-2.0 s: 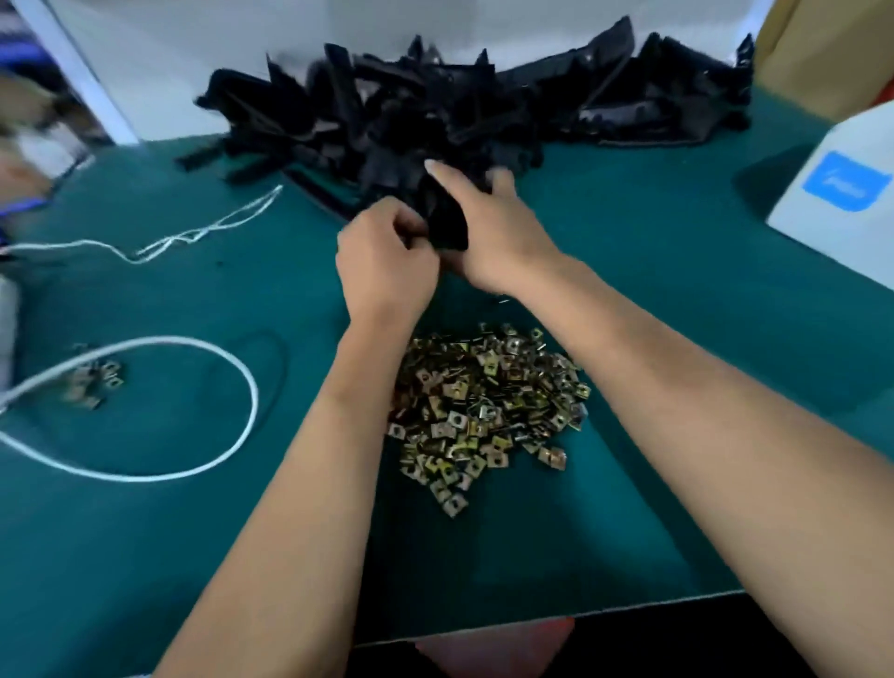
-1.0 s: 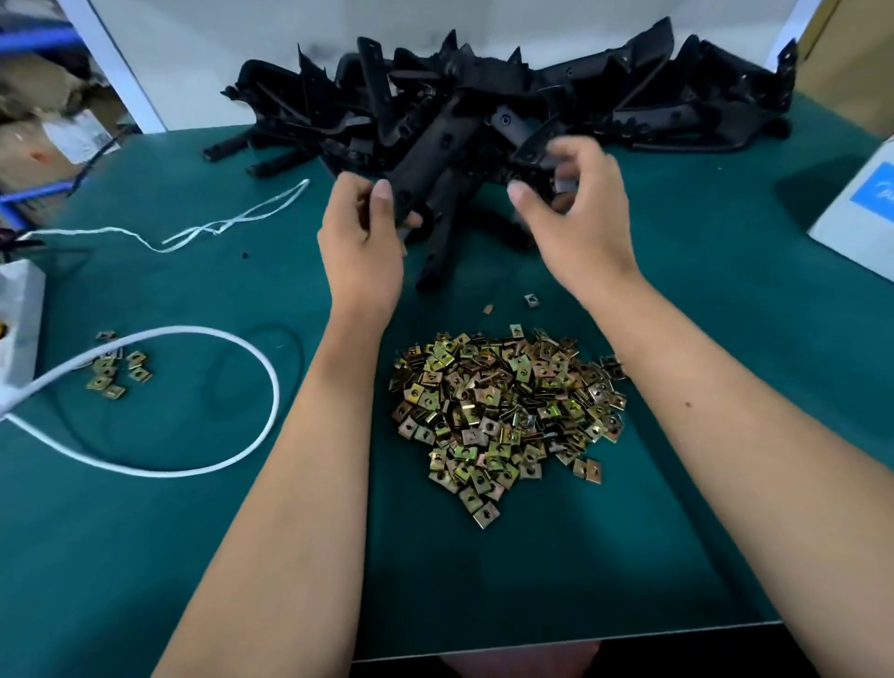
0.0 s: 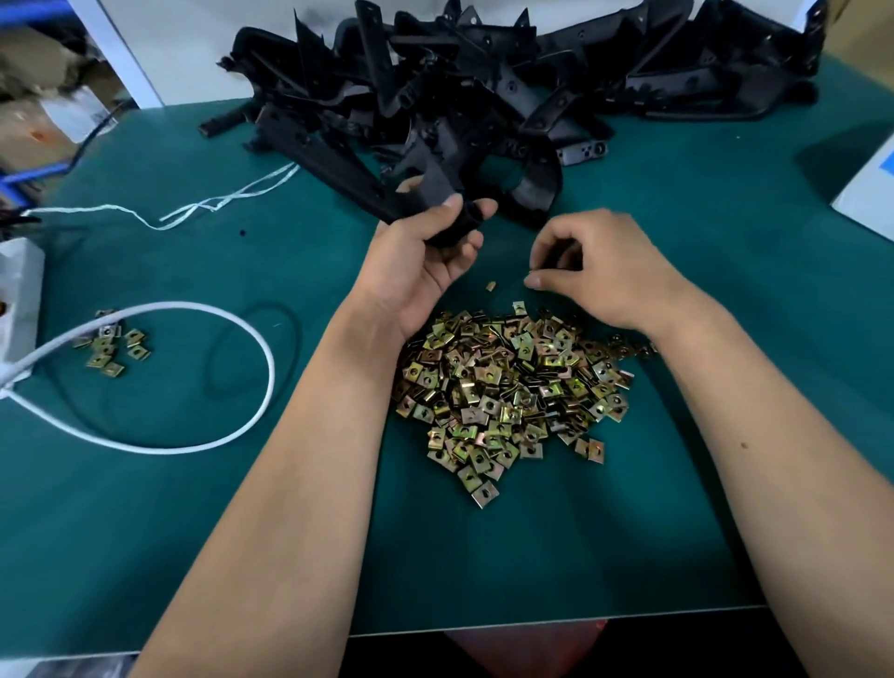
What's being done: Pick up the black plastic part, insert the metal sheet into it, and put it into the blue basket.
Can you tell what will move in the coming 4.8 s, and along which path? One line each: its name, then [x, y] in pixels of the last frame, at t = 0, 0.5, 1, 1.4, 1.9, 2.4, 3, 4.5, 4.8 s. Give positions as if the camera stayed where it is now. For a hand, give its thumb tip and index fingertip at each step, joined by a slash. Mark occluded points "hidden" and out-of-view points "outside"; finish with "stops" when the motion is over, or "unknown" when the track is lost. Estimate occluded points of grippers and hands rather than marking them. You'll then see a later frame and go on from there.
black plastic bracket: [398, 189] [425, 189] [434, 189] [435, 185] [445, 188] [452, 191] [438, 189] [396, 192] [396, 192]
brass metal clip: [532, 275] [519, 193] [505, 231] [502, 236] [508, 231] [513, 239] [507, 226] [461, 246] [462, 247]
left hand: [457, 204]/[454, 194] [474, 229]/[469, 205] [466, 230]/[472, 197] [466, 232]/[473, 196] [478, 233]/[485, 203] [485, 236]/[490, 205] [483, 231]/[476, 202] [464, 210]/[446, 202] [464, 208]/[448, 205]
right hand: [524, 281]/[535, 271] [511, 228]/[522, 210] [504, 234]/[509, 230] [508, 244]/[514, 227] [512, 239]/[527, 225] [514, 247]/[538, 229] [514, 230]/[510, 237] [536, 322]/[523, 310] [525, 303]/[528, 290]

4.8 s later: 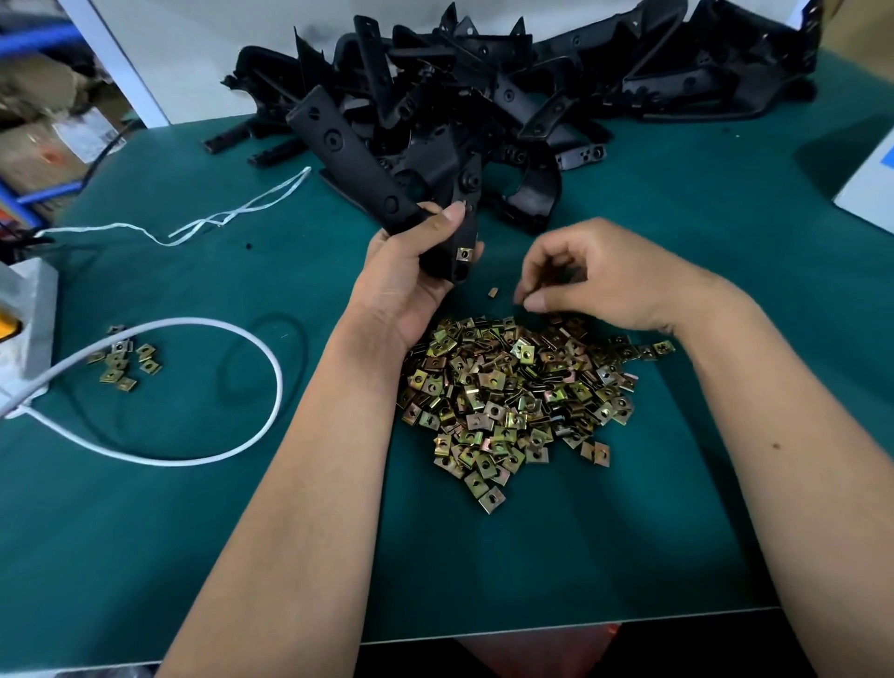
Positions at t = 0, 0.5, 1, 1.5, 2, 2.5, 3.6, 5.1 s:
black plastic bracket: [398, 203] [428, 206] [435, 205] [445, 208] [441, 208] [451, 207] outside hidden
brass metal clip: [464, 254] [477, 259] [484, 261] [497, 265] [496, 261] [499, 264] hidden hidden
brass metal clip: [521, 302] [505, 227] [510, 219] [511, 219] [506, 215] [511, 221] hidden hidden
left hand: [465, 216]/[449, 213] [482, 218]/[470, 213] [485, 219]/[479, 213] [498, 223]/[497, 222] [491, 225]/[486, 215] [497, 228]/[482, 224] outside [730, 238]/[731, 206]
right hand: [528, 307]/[530, 295] [515, 238]/[508, 219] [512, 219]/[508, 231] [514, 215]/[512, 234] [514, 225]/[508, 229] [522, 224]/[511, 233] outside [711, 256]/[729, 274]

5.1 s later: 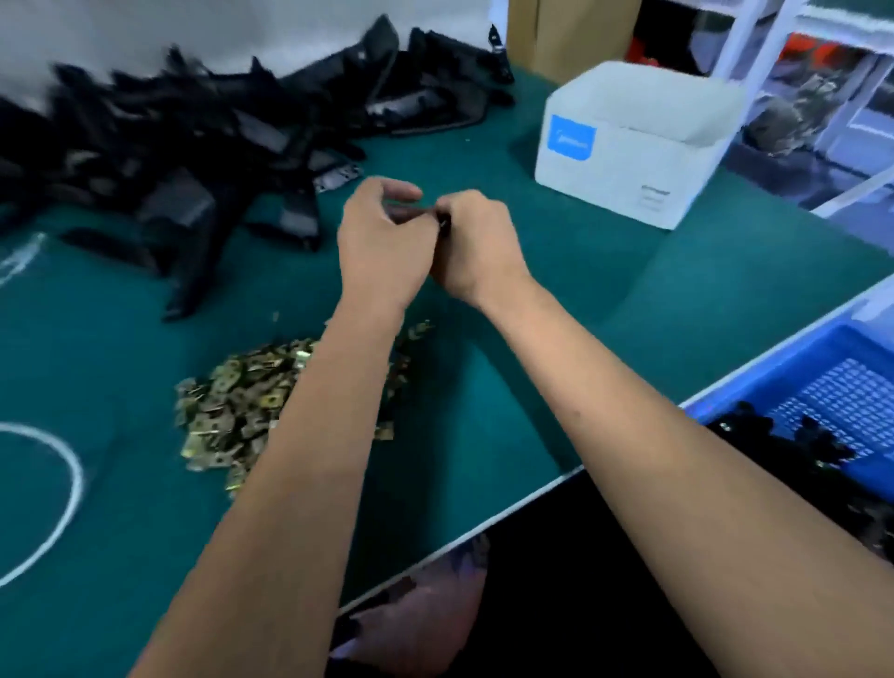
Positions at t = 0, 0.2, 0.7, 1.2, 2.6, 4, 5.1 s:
black plastic bracket: hidden hidden [193, 165] outside [180, 276] [215, 292] [216, 295]
brass metal clip: hidden hidden hidden hidden [266, 301] [256, 281] [262, 283]
left hand: [427, 225]/[421, 200] [211, 247]/[206, 223] [119, 246]/[143, 259] [56, 238]/[6, 259] [168, 248]/[171, 302] [257, 289]/[244, 289] [248, 279]/[250, 294]
right hand: [431, 241]/[445, 252] [269, 269]/[276, 255] [200, 221]/[222, 203] [187, 345]/[201, 334] [267, 290]/[257, 295] [267, 282]/[257, 275] [270, 278]/[267, 291]

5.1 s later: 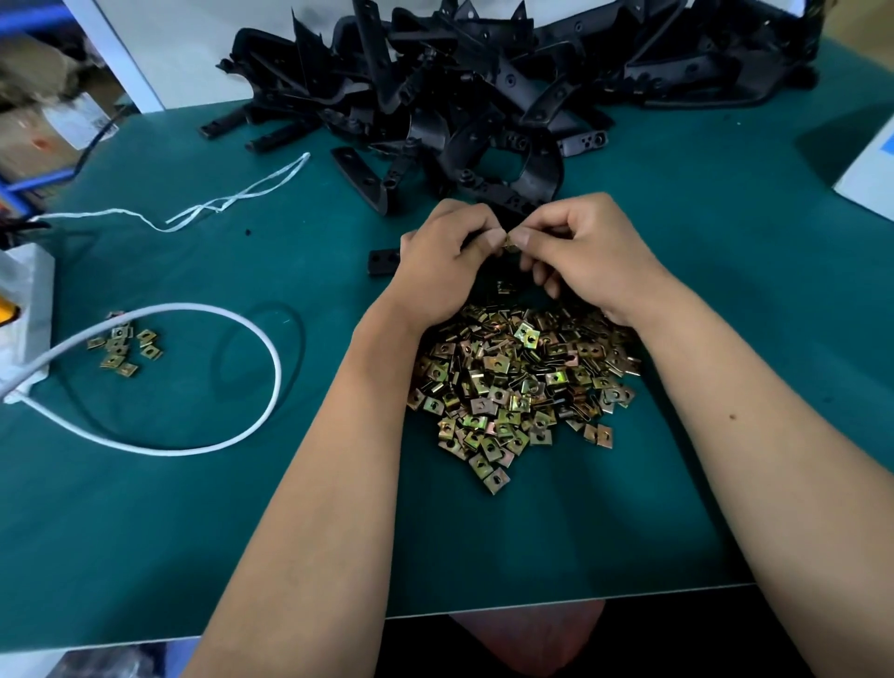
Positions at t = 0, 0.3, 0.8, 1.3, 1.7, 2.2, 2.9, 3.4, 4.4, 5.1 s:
right hand: [516, 240]/[510, 253] [512, 236]/[506, 248] [496, 260]/[498, 243] [496, 264]/[518, 262] [501, 261]/[530, 262] [504, 258]/[532, 262] [524, 244]/[524, 256] [518, 241]/[523, 263] stops

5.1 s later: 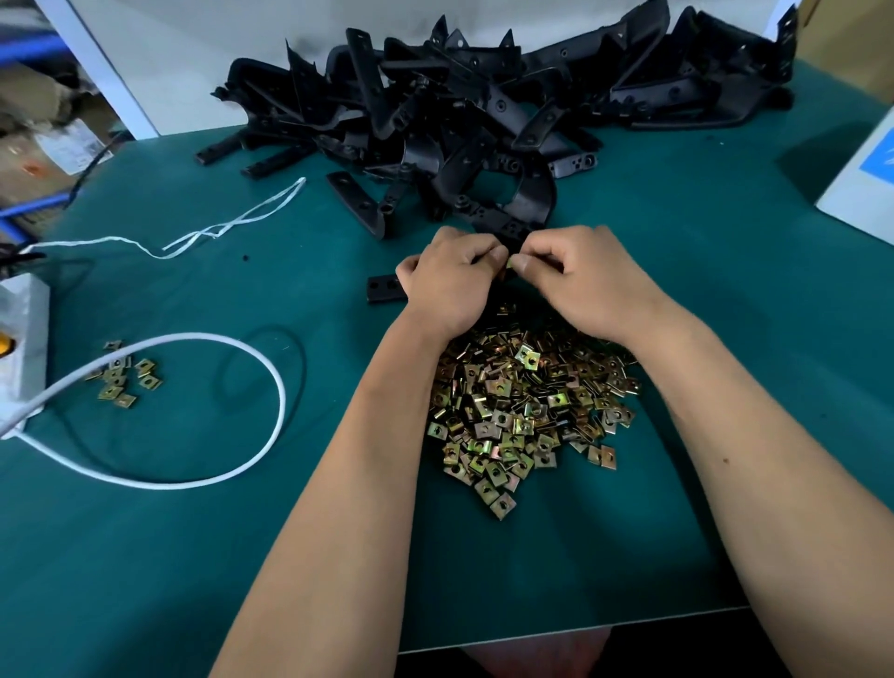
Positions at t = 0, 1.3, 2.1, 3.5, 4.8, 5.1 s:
black plastic bracket: [475, 266] [473, 279] [480, 276] [482, 256] [420, 248] [460, 248]
brass metal clip: [508, 261] [526, 272] [557, 233] [520, 256] hidden [496, 260]
left hand: [492, 249]/[491, 282] [510, 266]/[514, 300] [499, 223]/[455, 276] [530, 286]/[472, 278] [461, 245]/[405, 239] [505, 266]/[444, 228]
right hand: [511, 262]/[523, 286] [529, 250]/[523, 274] [557, 223]/[558, 241] [526, 243]/[531, 269] [491, 289]/[503, 291] [527, 235]/[513, 233]

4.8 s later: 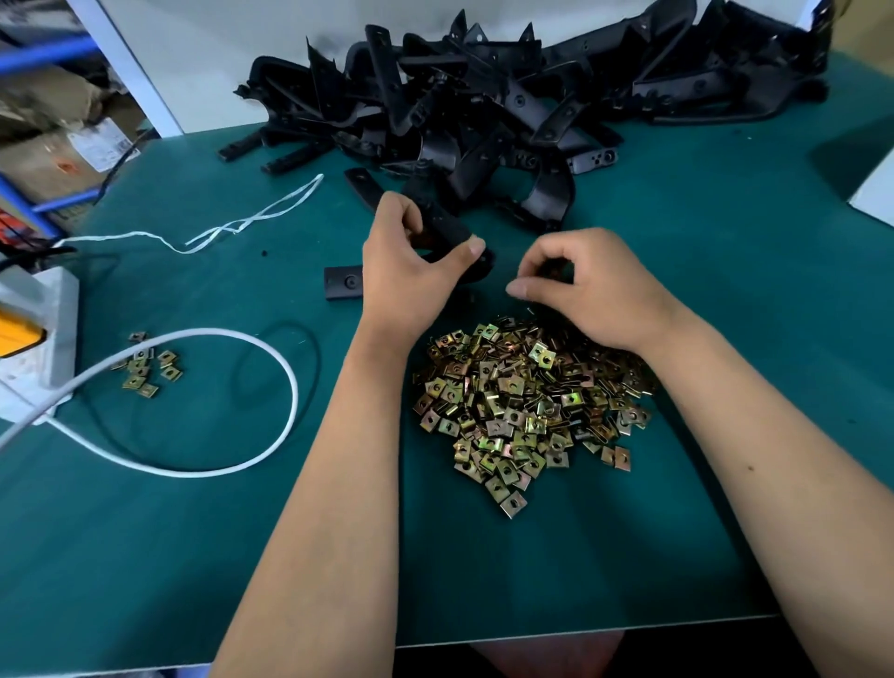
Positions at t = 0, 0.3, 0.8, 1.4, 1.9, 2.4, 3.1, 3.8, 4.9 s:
black plastic bracket: [436, 245] [476, 244] [485, 241] [500, 237] [502, 236] [506, 238] [505, 241] [602, 167] outside
brass metal clip: hidden [512, 257] [524, 262] [547, 274] [546, 275] [550, 275] [550, 273] hidden hidden
brass metal clip: hidden [531, 224] [539, 226] [552, 230] [552, 229] [553, 229] [539, 233] hidden hidden
left hand: [477, 241]/[420, 235] [521, 263]/[460, 225] [537, 272]/[478, 203] [557, 286]/[524, 201] [555, 285]/[525, 201] [552, 283]/[527, 202] [553, 287]/[534, 204] [635, 244]/[685, 164] outside
right hand: [506, 286]/[518, 288] [543, 231]/[529, 230] [548, 224]/[535, 233] [561, 213]/[551, 237] [557, 218]/[550, 242] [560, 216]/[551, 243] [551, 219]/[553, 258] [645, 218]/[651, 248] outside

